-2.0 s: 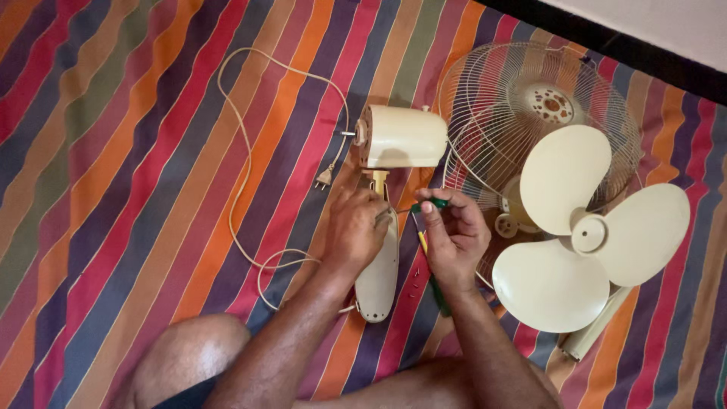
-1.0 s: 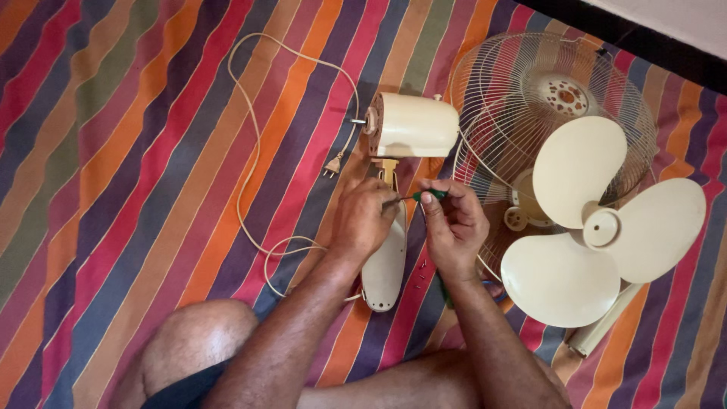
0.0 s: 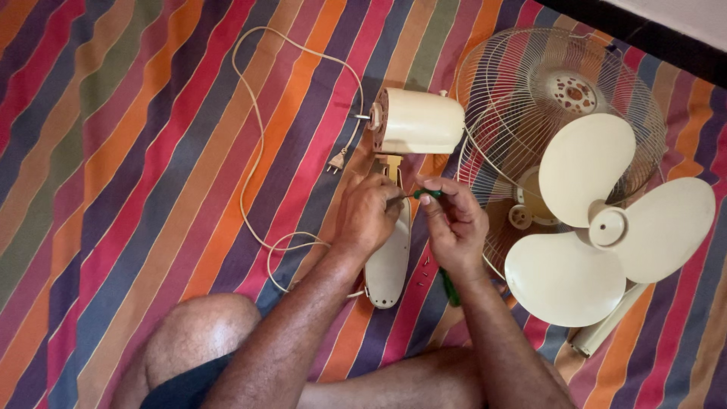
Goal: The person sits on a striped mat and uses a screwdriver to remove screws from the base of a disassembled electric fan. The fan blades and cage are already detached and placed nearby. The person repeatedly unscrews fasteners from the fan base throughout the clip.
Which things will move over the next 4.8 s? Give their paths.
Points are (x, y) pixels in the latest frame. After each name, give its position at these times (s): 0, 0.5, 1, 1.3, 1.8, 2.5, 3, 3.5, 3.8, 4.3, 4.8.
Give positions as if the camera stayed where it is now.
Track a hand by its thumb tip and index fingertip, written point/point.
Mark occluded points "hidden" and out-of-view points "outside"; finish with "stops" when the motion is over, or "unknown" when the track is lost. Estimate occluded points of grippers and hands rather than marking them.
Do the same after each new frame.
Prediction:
left hand: (398, 205)/(402, 194) (399, 205)/(404, 195) (400, 204)/(402, 199) (398, 201)/(401, 197) (398, 203)/(403, 196) (399, 203)/(403, 197) (398, 205)/(402, 196) (397, 204)/(403, 195) (396, 204)/(401, 196) (393, 213)/(390, 185) (393, 214)/(387, 188)
right hand: (424, 198)/(429, 184) (423, 201)/(422, 186) (432, 198)/(433, 183) (430, 198)/(432, 182) (428, 197)/(431, 182) (427, 199)/(429, 182) (418, 205)/(422, 187) (431, 202)/(432, 184) (423, 206)/(432, 186) (439, 209)/(448, 195) (416, 202)/(423, 188)

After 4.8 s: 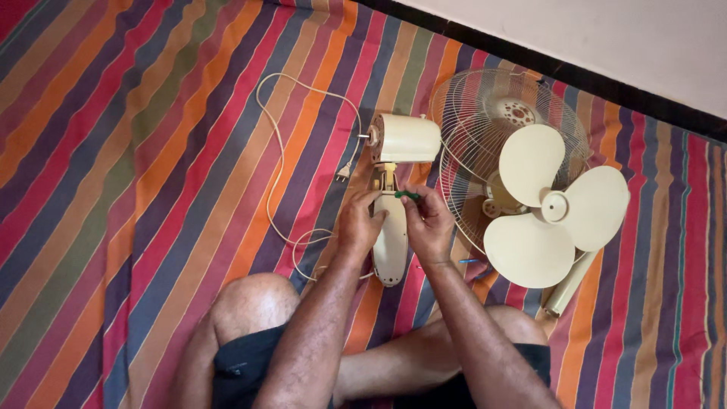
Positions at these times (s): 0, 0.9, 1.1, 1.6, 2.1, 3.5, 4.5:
small green-handled screwdriver: (403, 194) (397, 191) (393, 192) (391, 191) (388, 191) (399, 191) (398, 196)
right hand: (405, 199)/(410, 188) (393, 189)/(392, 173) (396, 194)/(393, 179) (390, 192)/(386, 178) (385, 194)/(380, 175) (398, 195)/(400, 177) (391, 199)/(391, 182)

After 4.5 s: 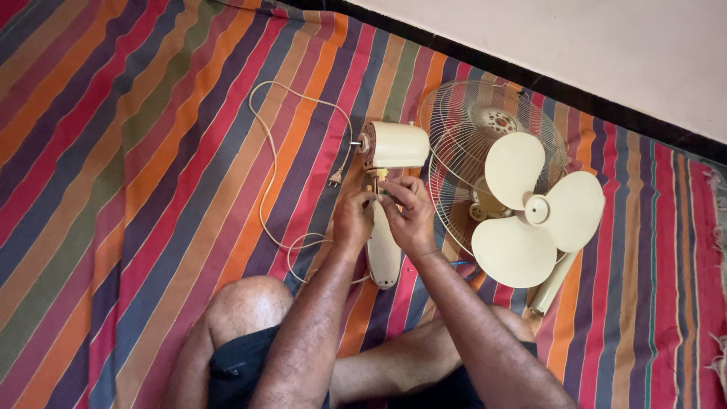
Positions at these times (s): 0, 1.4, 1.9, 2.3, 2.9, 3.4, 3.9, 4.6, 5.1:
small green-handled screwdriver: (389, 195) (413, 240) (404, 254) (412, 276) (407, 226) (402, 215) (385, 209) (381, 206) (376, 204)
left hand: (372, 202)/(374, 194) (372, 204)/(364, 200) (375, 201)/(365, 185) (365, 201)/(364, 198) (368, 204)/(365, 205) (369, 202)/(372, 195) (365, 204)/(363, 198) (365, 198)/(364, 194) (356, 202)/(361, 200)
right hand: (382, 198)/(382, 181) (424, 228)/(416, 222) (408, 231)/(396, 225) (416, 254)/(405, 244) (397, 224)/(392, 217) (390, 214)/(387, 206) (376, 205)/(374, 198) (370, 203)/(369, 197) (366, 207)/(369, 198)

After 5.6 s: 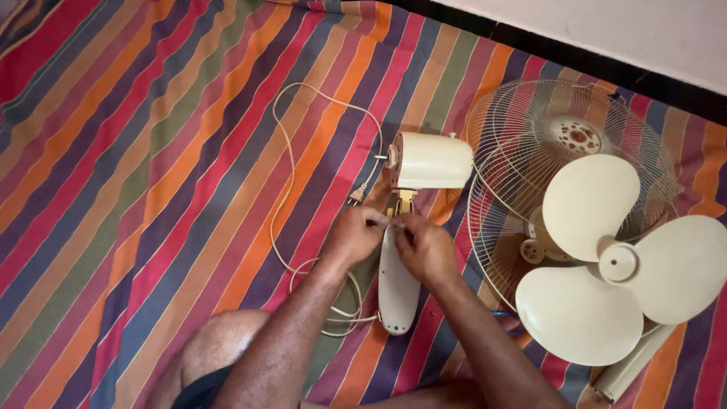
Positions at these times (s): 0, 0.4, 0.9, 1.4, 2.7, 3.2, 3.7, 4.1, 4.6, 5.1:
small green-handled screwdriver: (406, 232) (402, 231) (404, 232) (405, 233) (405, 233) (421, 239) (460, 274) (463, 270) (463, 240) (440, 233)
cream fan motor and base: (403, 223) (399, 223) (399, 223) (399, 225) (398, 225) (399, 228) (389, 235) (389, 235) (395, 243) (395, 240)
left hand: (380, 227)/(386, 221) (383, 227)/(386, 221) (381, 230)/(387, 225) (382, 231)/(386, 226) (384, 230)/(390, 224) (388, 238)/(396, 224) (410, 280)/(414, 261) (398, 291)/(401, 273) (395, 284)/(405, 246) (402, 286)/(405, 231)
right hand: (394, 230)/(394, 219) (393, 230)/(394, 219) (392, 230)/(395, 218) (393, 230)/(393, 219) (394, 230)/(399, 221) (412, 234)/(414, 223) (442, 270)/(444, 266) (454, 267)/(459, 263) (468, 236)/(471, 224) (445, 228)/(447, 218)

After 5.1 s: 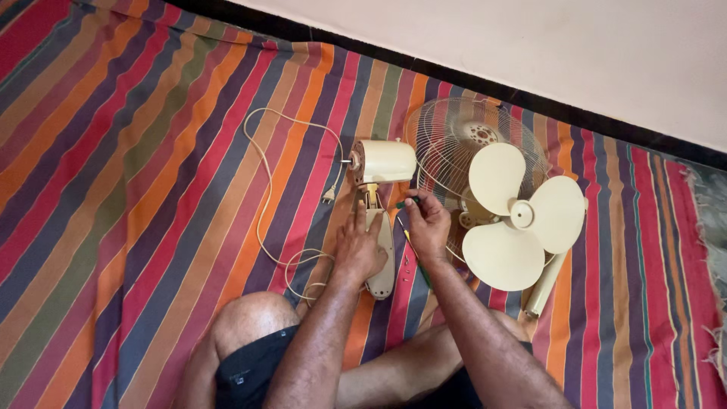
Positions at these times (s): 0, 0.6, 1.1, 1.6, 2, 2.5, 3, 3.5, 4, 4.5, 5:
left hand: (380, 251)/(377, 211) (382, 255)/(380, 212) (383, 254)/(380, 212) (381, 248)/(377, 213) (359, 240)/(366, 214) stops
right hand: (408, 200)/(408, 194) (401, 203)/(403, 193) (394, 205)/(395, 191) (403, 204)/(404, 192) (393, 205)/(393, 193) (396, 203)/(399, 189) (399, 207)/(395, 188) (400, 206)/(396, 191) (389, 200)/(388, 188) (389, 203)/(391, 191) (399, 205)/(400, 197)

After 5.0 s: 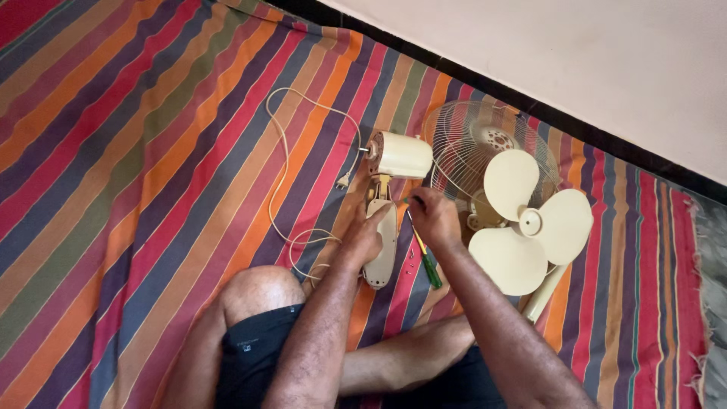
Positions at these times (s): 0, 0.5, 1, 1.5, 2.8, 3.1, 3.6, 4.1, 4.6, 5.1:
right hand: (412, 201)/(414, 194) (411, 203)/(411, 195) (411, 205)/(411, 200) (409, 204)/(409, 199) (409, 200)/(404, 193) (409, 199)/(407, 189) (410, 202)/(406, 196) (407, 206)/(402, 193) (400, 203)/(398, 194) (402, 201)/(407, 198)

